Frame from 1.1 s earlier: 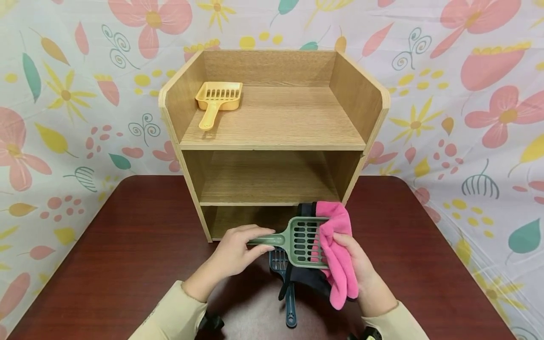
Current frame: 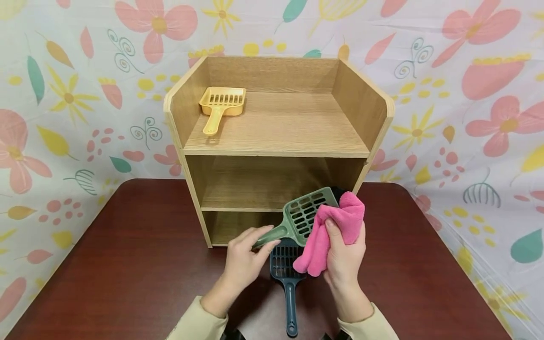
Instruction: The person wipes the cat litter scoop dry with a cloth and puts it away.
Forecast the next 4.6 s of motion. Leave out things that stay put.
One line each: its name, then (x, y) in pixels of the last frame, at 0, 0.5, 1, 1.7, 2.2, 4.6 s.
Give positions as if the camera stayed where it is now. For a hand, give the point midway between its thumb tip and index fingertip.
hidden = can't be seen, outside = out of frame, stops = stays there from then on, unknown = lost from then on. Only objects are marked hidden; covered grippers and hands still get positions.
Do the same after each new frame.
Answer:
green litter scoop: (296, 223) (299, 225) (301, 226) (299, 226) (300, 224) (292, 241)
pink and black cloth: (329, 230) (324, 232) (329, 228) (337, 225) (323, 236) (335, 251)
left hand: (285, 235) (293, 241) (293, 242) (290, 240) (294, 242) (280, 243)
right hand: (345, 213) (342, 213) (347, 211) (356, 211) (346, 219) (336, 230)

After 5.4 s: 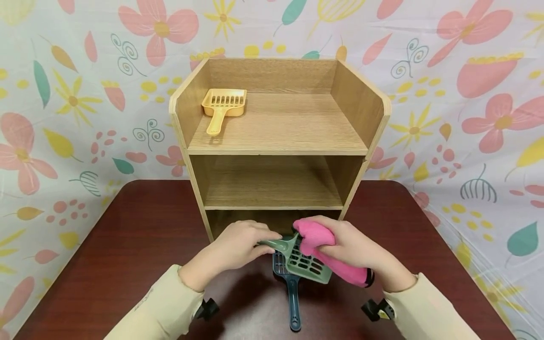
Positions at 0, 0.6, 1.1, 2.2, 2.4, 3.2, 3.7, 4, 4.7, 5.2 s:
green litter scoop: (294, 253) (296, 246) (298, 228) (304, 226) (298, 225) (291, 202) (288, 181) (286, 170) (269, 137) (276, 134)
pink and black cloth: (324, 247) (328, 243) (338, 234) (344, 236) (355, 239) (358, 254) (356, 257) (355, 258) stops
left hand: (287, 246) (287, 237) (286, 230) (287, 236) (280, 233) (265, 212) (260, 194) (257, 182) (254, 152) (283, 166)
right hand: (318, 235) (325, 225) (348, 213) (361, 217) (367, 219) (368, 232) (365, 236) (364, 236) stops

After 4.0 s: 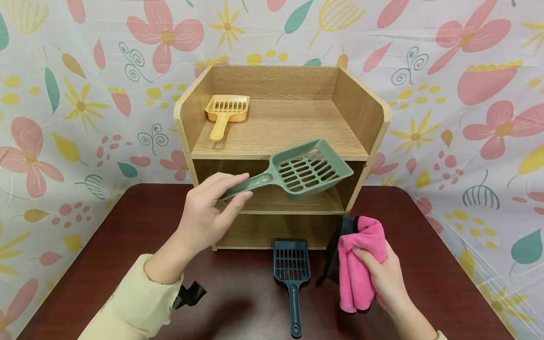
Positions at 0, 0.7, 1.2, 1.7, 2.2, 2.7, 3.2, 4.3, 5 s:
green litter scoop: (287, 174) (271, 141) (278, 138) (278, 131) (271, 125) (269, 120) (268, 116) stops
left hand: (259, 186) (256, 156) (284, 169) (291, 163) (286, 152) (285, 142) (285, 138) (282, 140) (275, 201)

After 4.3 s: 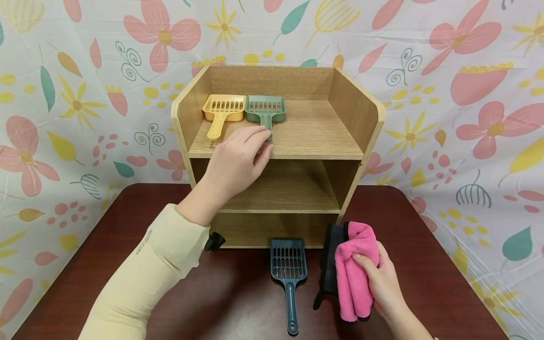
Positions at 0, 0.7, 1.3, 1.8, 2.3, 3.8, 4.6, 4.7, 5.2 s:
pink and black cloth: (350, 270) (345, 266) hidden hidden hidden (355, 262) (333, 268) (331, 268) (327, 268)
dark blue litter scoop: (289, 277) (289, 277) (289, 277) (289, 277) (294, 278) (295, 260) (298, 264) (298, 264) (297, 259)
left hand: (279, 139) (272, 199) (278, 268) (292, 293) (304, 293) (284, 269) (290, 267) (290, 267) (287, 258)

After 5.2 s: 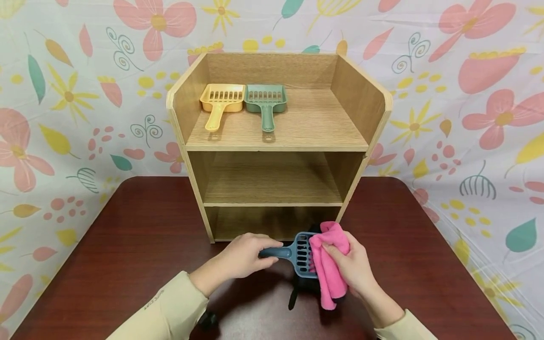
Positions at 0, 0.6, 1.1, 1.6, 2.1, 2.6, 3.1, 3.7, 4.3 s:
pink and black cloth: (329, 263) (331, 265) (327, 266) (326, 259) (332, 247) (334, 239) (328, 243) (325, 249) (331, 244)
dark blue litter scoop: (299, 254) (296, 253) (299, 260) (298, 255) (296, 239) (299, 233) (303, 236) (307, 235) (302, 240)
left hand: (289, 252) (287, 246) (292, 247) (287, 243) (282, 235) (285, 236) (293, 246) (299, 254) (291, 254)
right hand: (333, 239) (328, 241) (318, 246) (324, 239) (340, 225) (351, 222) (346, 228) (336, 234) (346, 232)

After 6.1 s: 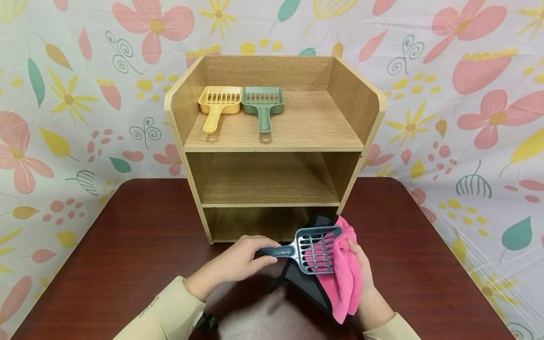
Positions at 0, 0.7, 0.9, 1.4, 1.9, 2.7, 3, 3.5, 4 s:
pink and black cloth: (341, 268) (339, 263) (340, 266) (337, 263) (339, 256) (332, 254) (324, 257) (327, 256) (330, 258)
dark blue litter scoop: (303, 251) (299, 247) (300, 247) (298, 250) (298, 254) (298, 256) (301, 265) (300, 261) (297, 261)
right hand: (346, 236) (343, 236) (345, 231) (338, 242) (343, 235) (323, 244) (312, 251) (320, 245) (322, 248)

